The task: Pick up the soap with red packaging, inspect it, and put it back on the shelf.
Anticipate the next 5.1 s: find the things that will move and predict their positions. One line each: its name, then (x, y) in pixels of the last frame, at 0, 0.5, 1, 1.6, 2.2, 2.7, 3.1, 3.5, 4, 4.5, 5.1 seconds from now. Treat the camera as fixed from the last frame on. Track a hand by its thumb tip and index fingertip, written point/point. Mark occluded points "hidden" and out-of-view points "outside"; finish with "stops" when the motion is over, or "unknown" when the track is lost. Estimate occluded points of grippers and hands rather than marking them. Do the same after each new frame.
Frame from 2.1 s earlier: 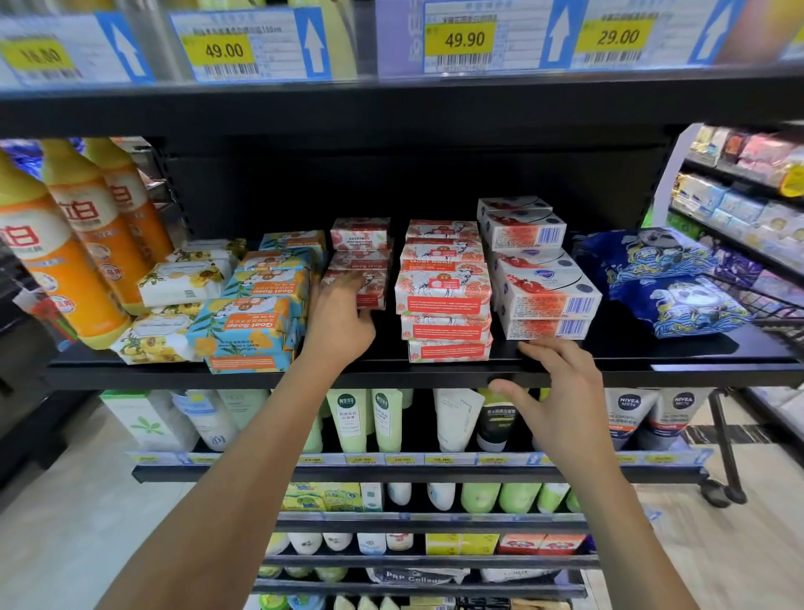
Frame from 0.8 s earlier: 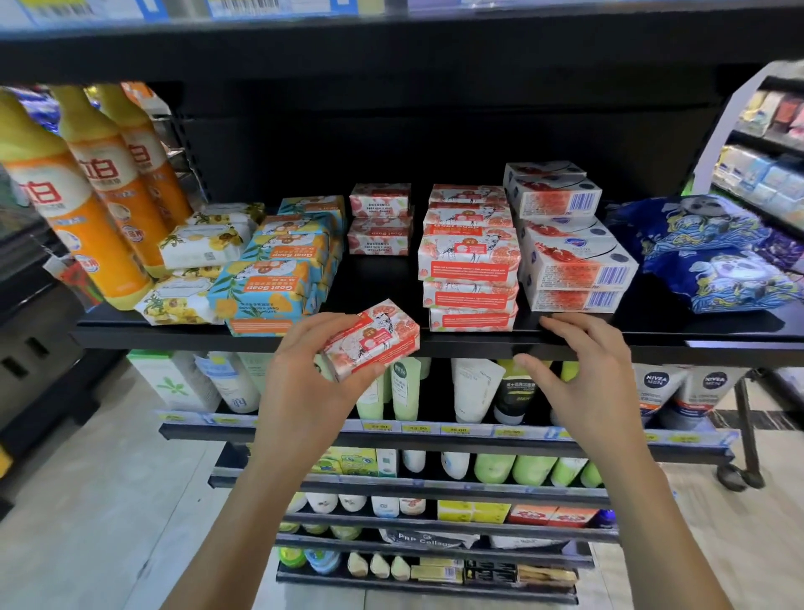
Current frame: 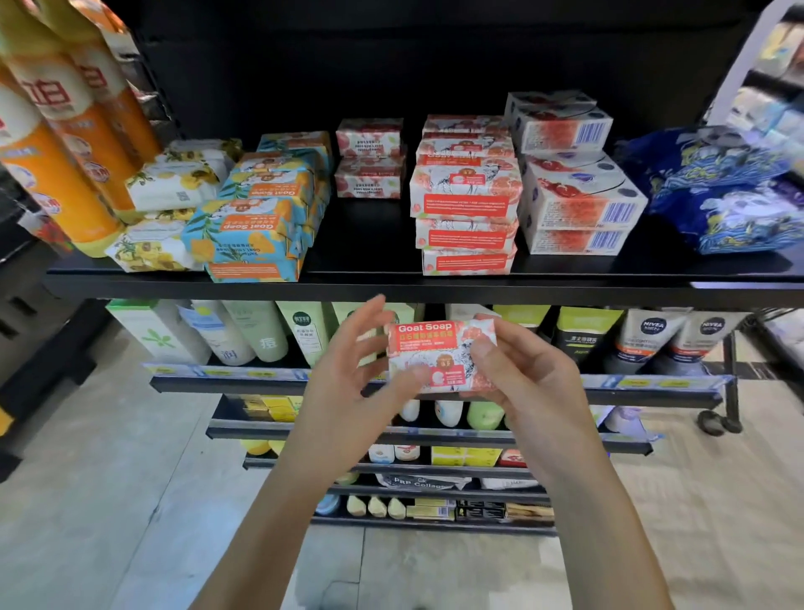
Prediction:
red and white Goat Soap bar: (441, 356) (440, 366) (442, 360) (440, 363) (444, 366) (433, 367) (431, 371) (435, 376) (442, 364) stops
left hand: (436, 368)/(390, 298) (410, 372)/(401, 333) (394, 347)/(416, 348) (403, 363)/(407, 350) (406, 365)/(402, 333) (394, 363)/(413, 358) (396, 372)/(394, 343) (400, 377)/(400, 339) (391, 351)/(418, 361) (401, 362)/(415, 354) (402, 364)/(405, 331)
right hand: (478, 347)/(473, 322) (472, 357)/(465, 327) (469, 378)/(472, 328) (475, 358)/(455, 345) (470, 359)/(461, 345) (455, 401)/(465, 329) (473, 371)/(455, 350) (470, 371)/(459, 350) (472, 386)/(471, 337) (481, 356)/(457, 349) (464, 361)/(455, 342)

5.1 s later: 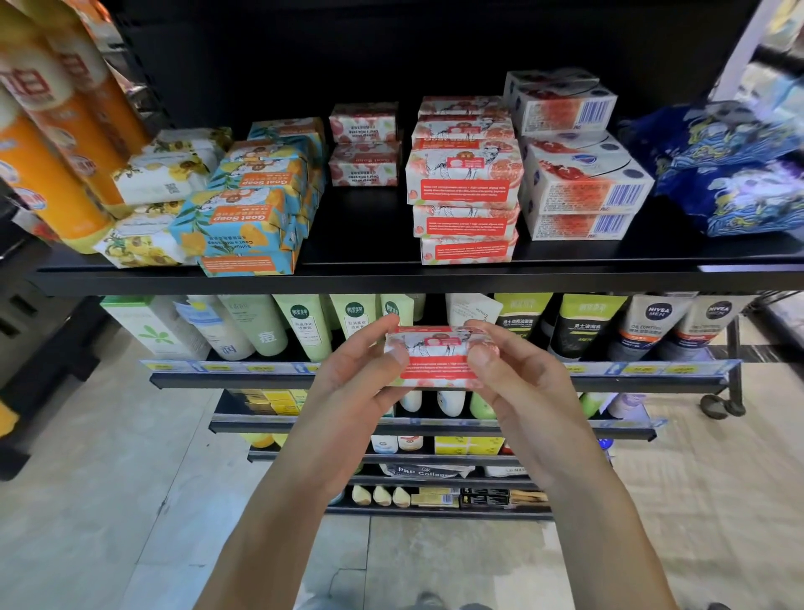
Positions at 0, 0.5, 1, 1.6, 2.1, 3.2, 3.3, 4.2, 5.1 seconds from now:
red and white Goat Soap bar: (437, 357) (434, 351) (439, 331) (478, 84) (467, 89) stops
red and white Goat Soap bar: (364, 169) (364, 169) (364, 169) (364, 169) (364, 169) (369, 167) (371, 168) (376, 198) (353, 227)
left hand: (402, 356)/(405, 322) (397, 354)/(398, 326) (391, 323)/(393, 285) (398, 288)/(382, 244) (399, 285)/(382, 246) (386, 157)/(382, 119) (385, 160)/(379, 119) (378, 217)/(364, 156) (356, 252)/(348, 174)
right hand: (466, 352)/(456, 332) (458, 389)/(467, 311) (438, 370)/(467, 292) (469, 106)/(523, 27) (468, 94)/(508, 41) (524, 296)/(538, 256) stops

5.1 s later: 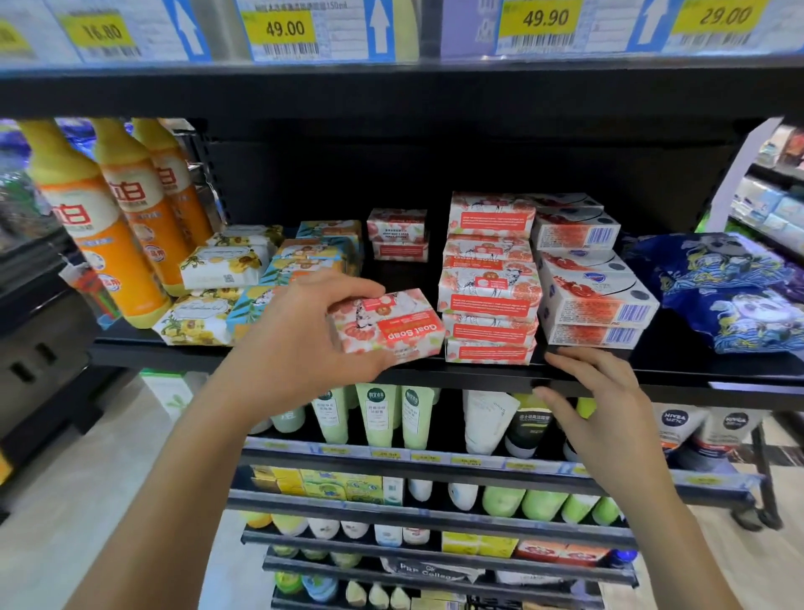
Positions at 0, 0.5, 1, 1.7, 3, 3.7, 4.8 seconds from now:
red and white Goat Soap bar: (387, 327) (449, 432) (461, 437) (462, 444) (461, 453) (447, 457) (456, 454)
left hand: (393, 358)/(389, 289) (441, 476)/(449, 394) (433, 454)/(425, 404) (430, 440)/(430, 416) (428, 461)/(414, 413) (407, 460)/(418, 437) (409, 449)/(432, 441)
right hand: (541, 394)/(549, 358) (472, 425)/(464, 393) (487, 439)/(487, 391) (496, 461)/(497, 412) (503, 478)/(486, 423) (482, 503)/(484, 418) (493, 483)/(490, 430)

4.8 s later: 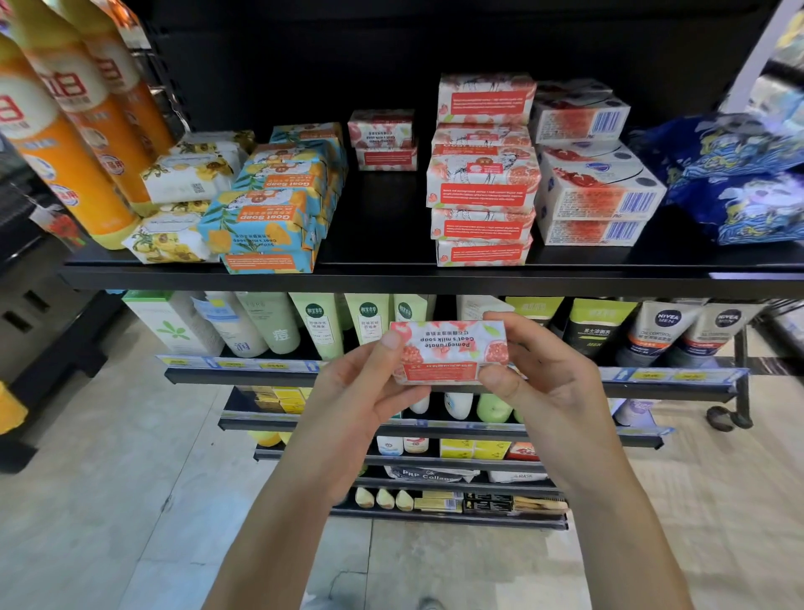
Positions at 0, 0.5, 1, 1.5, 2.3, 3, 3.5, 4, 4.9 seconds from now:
red and white Goat Soap bar: (448, 351) (448, 351) (451, 358) (437, 343) (503, 111) (487, 115) stops
red and white Goat Soap bar: (381, 128) (381, 128) (381, 128) (381, 128) (381, 128) (381, 128) (381, 128) (381, 128) (380, 111)
left hand: (399, 342)/(424, 339) (407, 352)/(418, 340) (411, 360)/(413, 320) (400, 346)/(399, 319) (414, 288)/(398, 245) (414, 287)/(397, 246) (393, 206)/(391, 173) (376, 138)/(375, 96) (377, 131)/(365, 91)
right hand: (485, 373)/(482, 325) (482, 338)/(467, 338) (477, 361)/(476, 334) (456, 381)/(474, 301) (491, 146)/(558, 59) (543, 150)/(560, 126) (522, 286)/(537, 256) stops

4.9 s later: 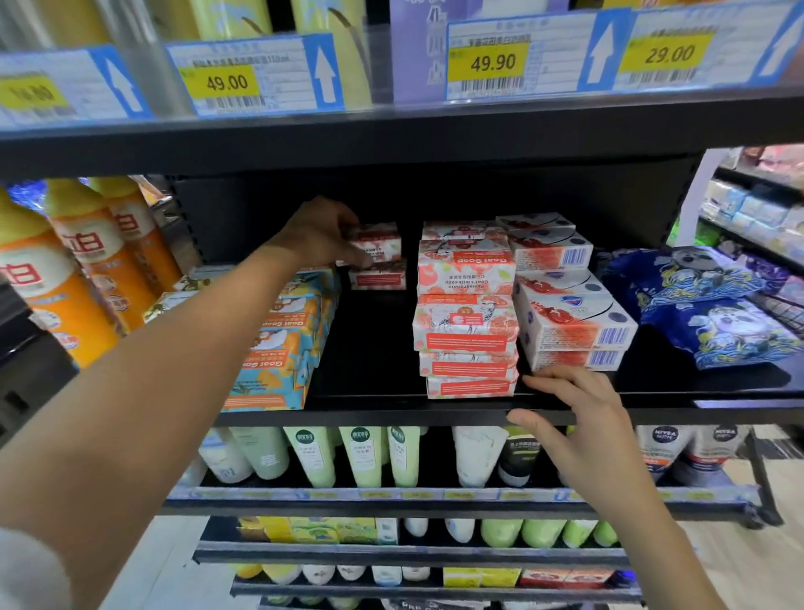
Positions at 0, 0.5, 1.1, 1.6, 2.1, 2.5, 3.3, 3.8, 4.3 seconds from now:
red and white Goat Soap bar: (371, 245) (317, 305) (408, 485) (433, 504) (433, 520) (436, 505) (432, 509) (436, 509) (428, 511)
left hand: (368, 264)/(357, 229) (323, 345)/(299, 271) (414, 537)/(387, 445) (418, 529)/(383, 446) (407, 540)/(389, 472) (391, 519)/(392, 470) (380, 518)/(383, 483) (370, 512)/(394, 480) (381, 525)/(395, 490)
right hand: (513, 413)/(522, 378) (512, 413)/(527, 381) (460, 474)/(459, 430) (481, 500)/(471, 453) (468, 520)/(459, 472) (471, 529)/(473, 467) (479, 514)/(454, 486) (465, 562)/(472, 470) (457, 543)/(464, 457)

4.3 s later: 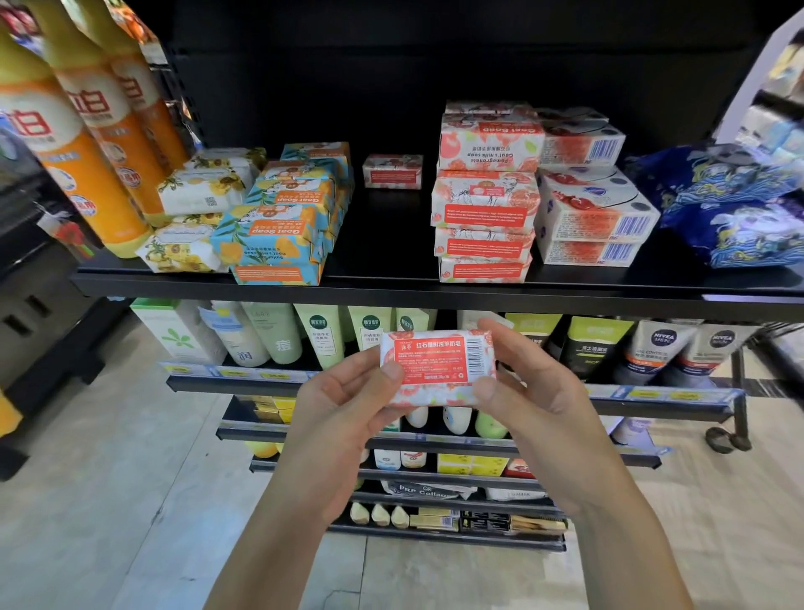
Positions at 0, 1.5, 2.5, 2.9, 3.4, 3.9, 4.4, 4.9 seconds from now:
red and white Goat Soap bar: (437, 367) (451, 366) (443, 358) (445, 336) (498, 172) (495, 164) (495, 172) (495, 172)
left hand: (394, 373)/(407, 353) (422, 361)/(415, 342) (406, 363)/(412, 340) (403, 341)/(405, 311) (416, 299)/(401, 256) (412, 305)/(397, 264) (409, 286)/(401, 251) (392, 151)/(391, 117)
right hand: (463, 389)/(474, 327) (474, 359)/(471, 337) (462, 396)/(476, 323) (451, 374)/(490, 292) (493, 217)/(554, 125) (509, 186)/(550, 136) (522, 311)/(545, 278) (520, 309)/(541, 279)

